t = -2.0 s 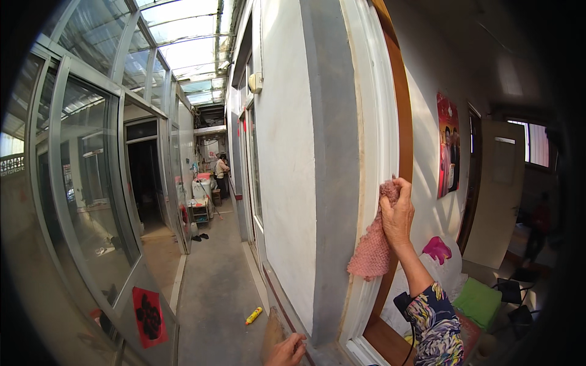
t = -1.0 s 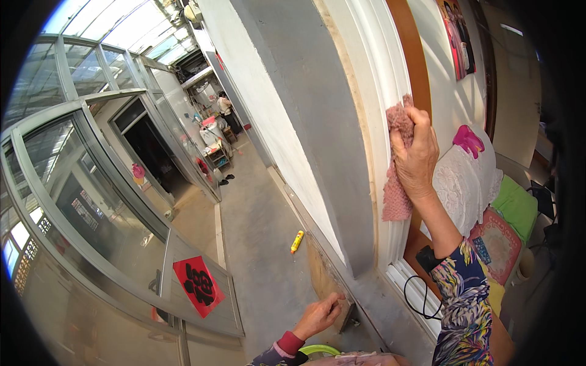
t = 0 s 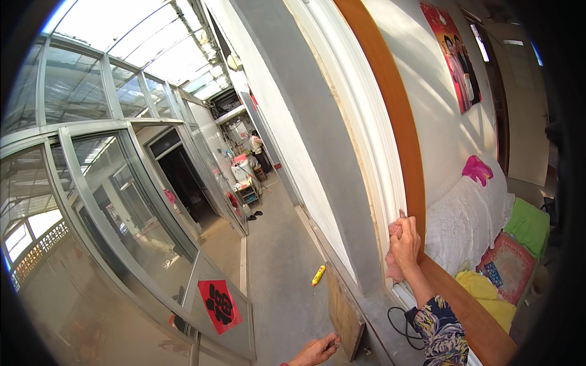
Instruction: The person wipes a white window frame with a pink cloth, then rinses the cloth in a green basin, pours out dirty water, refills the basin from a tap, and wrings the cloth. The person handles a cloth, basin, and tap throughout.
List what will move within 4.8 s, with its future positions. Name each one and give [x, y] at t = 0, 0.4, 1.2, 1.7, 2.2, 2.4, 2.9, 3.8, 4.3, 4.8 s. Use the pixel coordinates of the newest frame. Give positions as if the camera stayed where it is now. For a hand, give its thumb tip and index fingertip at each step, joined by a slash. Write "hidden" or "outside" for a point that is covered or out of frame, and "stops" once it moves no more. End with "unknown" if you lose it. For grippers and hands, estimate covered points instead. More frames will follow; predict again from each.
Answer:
pink textured cloth: [395, 249] [395, 243] [393, 291] [410, 296] [424, 281] [424, 268] [399, 226] [397, 270] [380, 279] [390, 285]
left hand: [337, 346]/[337, 340] [347, 336]/[349, 330] [368, 349]/[369, 345] [377, 349]/[377, 346] [378, 337]/[379, 335] [380, 334]/[380, 333] [352, 333]/[354, 328] [371, 332]/[371, 329] [367, 344]/[365, 340] [361, 345]/[360, 341]
right hand: [398, 230]/[400, 224] [394, 221]/[396, 213] [396, 274]/[397, 271] [421, 267]/[421, 259] [439, 251]/[437, 246] [443, 237]/[441, 230] [399, 211]/[405, 200] [402, 254]/[403, 245] [387, 263]/[384, 254] [399, 268]/[396, 260]

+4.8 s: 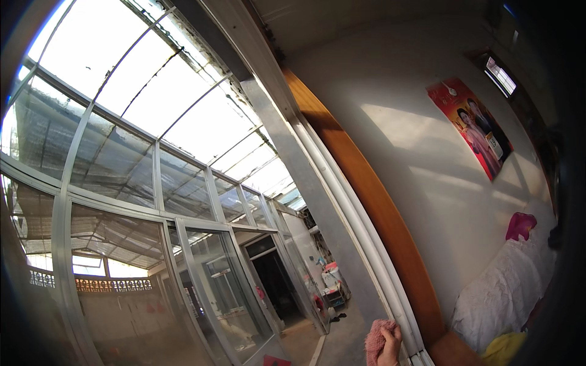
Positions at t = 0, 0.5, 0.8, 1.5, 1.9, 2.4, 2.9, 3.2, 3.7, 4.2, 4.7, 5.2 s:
pink textured cloth: [377, 340] [378, 342] [381, 310] [345, 180] [321, 133] [342, 127] [342, 126] [345, 126] [357, 167] [362, 226] [403, 310] [410, 340]
left hand: outside outside outside [359, 339]/[352, 335] [374, 311]/[362, 308] [373, 312]/[362, 307] [373, 314]/[363, 307] [373, 314]/[363, 307] [371, 310]/[362, 307] [373, 314]/[364, 311] [363, 339]/[357, 337] [356, 359]/[350, 355]
right hand: [384, 329]/[385, 323] [384, 325]/[386, 321] [385, 292]/[386, 287] [324, 154]/[329, 146] [298, 116]/[294, 110] [306, 118]/[302, 116] [301, 120]/[297, 118] [304, 119]/[301, 117] [321, 151]/[318, 140] [356, 208]/[350, 198] [404, 311]/[402, 299] [418, 326]/[416, 324]

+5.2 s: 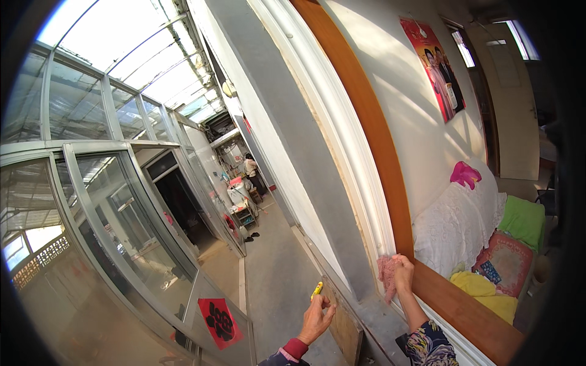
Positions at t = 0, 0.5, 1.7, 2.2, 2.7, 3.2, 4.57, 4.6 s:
pink textured cloth: [388, 274] [309, 38] outside [347, 27] [366, 94] [384, 197] [416, 302] [416, 299]
left hand: [336, 305]/[326, 302] [349, 256]/[338, 252] [347, 257]/[340, 257] [347, 257]/[340, 258] [346, 256]/[340, 253] [347, 274]/[342, 272] [352, 336]/[348, 333] [353, 337]/[350, 334]
right hand: [395, 258]/[391, 256] outside outside unknown

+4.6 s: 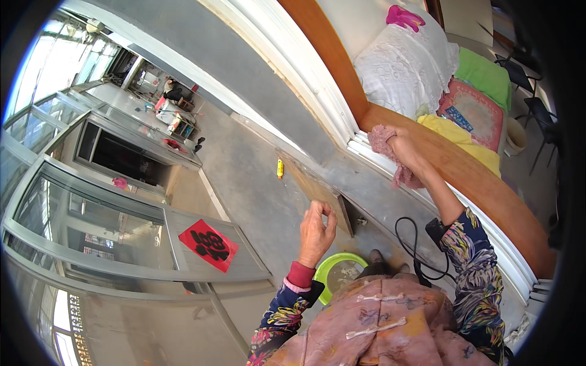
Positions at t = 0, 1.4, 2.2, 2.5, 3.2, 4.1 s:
pink textured cloth: [388, 149] [415, 167] [510, 252] [495, 247] [388, 188] [508, 264]
left hand: [331, 214]/[326, 212] [354, 237]/[352, 234] [425, 254]/[422, 249] [478, 254]/[478, 222] [398, 181]/[398, 167] [504, 270]/[511, 261]
right hand: [385, 139]/[381, 143] [412, 173]/[417, 173] [509, 239]/[510, 243] [507, 238]/[500, 231] [497, 274]/[492, 270] [471, 340]/[470, 337]

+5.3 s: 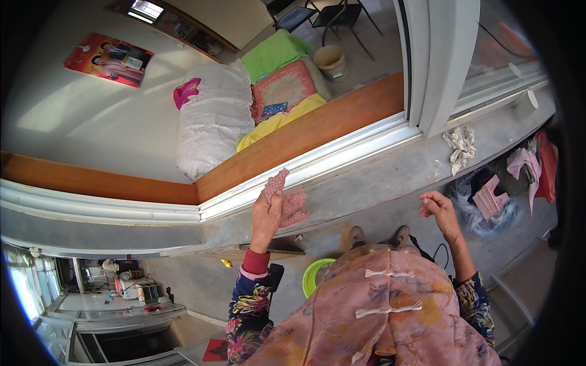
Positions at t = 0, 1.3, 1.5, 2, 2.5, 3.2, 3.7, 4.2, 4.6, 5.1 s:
pink textured cloth: [286, 199] [477, 169] [461, 166] [497, 157] [477, 184] [354, 195] [395, 214] [432, 232] [414, 238] [388, 253]
crumpled white rag: [460, 147] [460, 147] [450, 143] [492, 120] [490, 133] stops
left hand: [278, 193]/[282, 177] [422, 188]/[426, 179] [416, 195]/[419, 187] [408, 199]/[410, 194] [414, 198]/[417, 184] [354, 202]/[360, 199] [389, 220]/[392, 216] [429, 225]/[431, 208] [416, 233]/[418, 218] [391, 252]/[392, 240]
right hand: [425, 200]/[421, 199] [476, 146]/[468, 139] [458, 148]/[461, 140] [501, 132]/[495, 134] [490, 158]/[480, 158] unknown

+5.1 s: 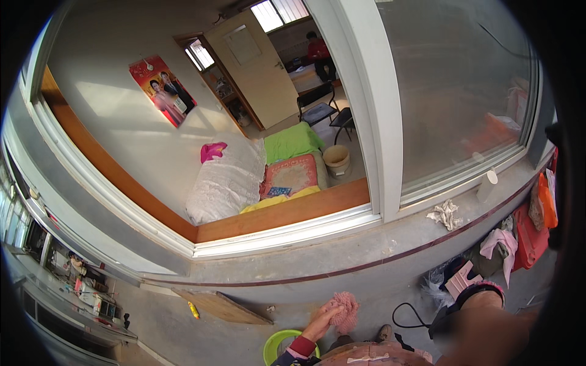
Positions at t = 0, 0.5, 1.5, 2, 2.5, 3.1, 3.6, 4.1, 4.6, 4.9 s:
pink textured cloth: [343, 311] outside [206, 321] [210, 281] [214, 291] [279, 363] [299, 364] hidden hidden hidden
wet grey-beige rag: hidden [295, 351] [295, 351] [295, 351] [295, 351] [295, 351] [295, 351] [298, 363] [296, 358] [293, 358]
left hand: [345, 309]/[349, 302] outside/[289, 365] [204, 320]/[204, 314] [207, 276]/[209, 273] [212, 291]/[214, 288] [274, 363]/[279, 360] [298, 365]/[300, 365] [296, 361]/[299, 361] [297, 359]/[292, 358] [294, 357]/[292, 359]

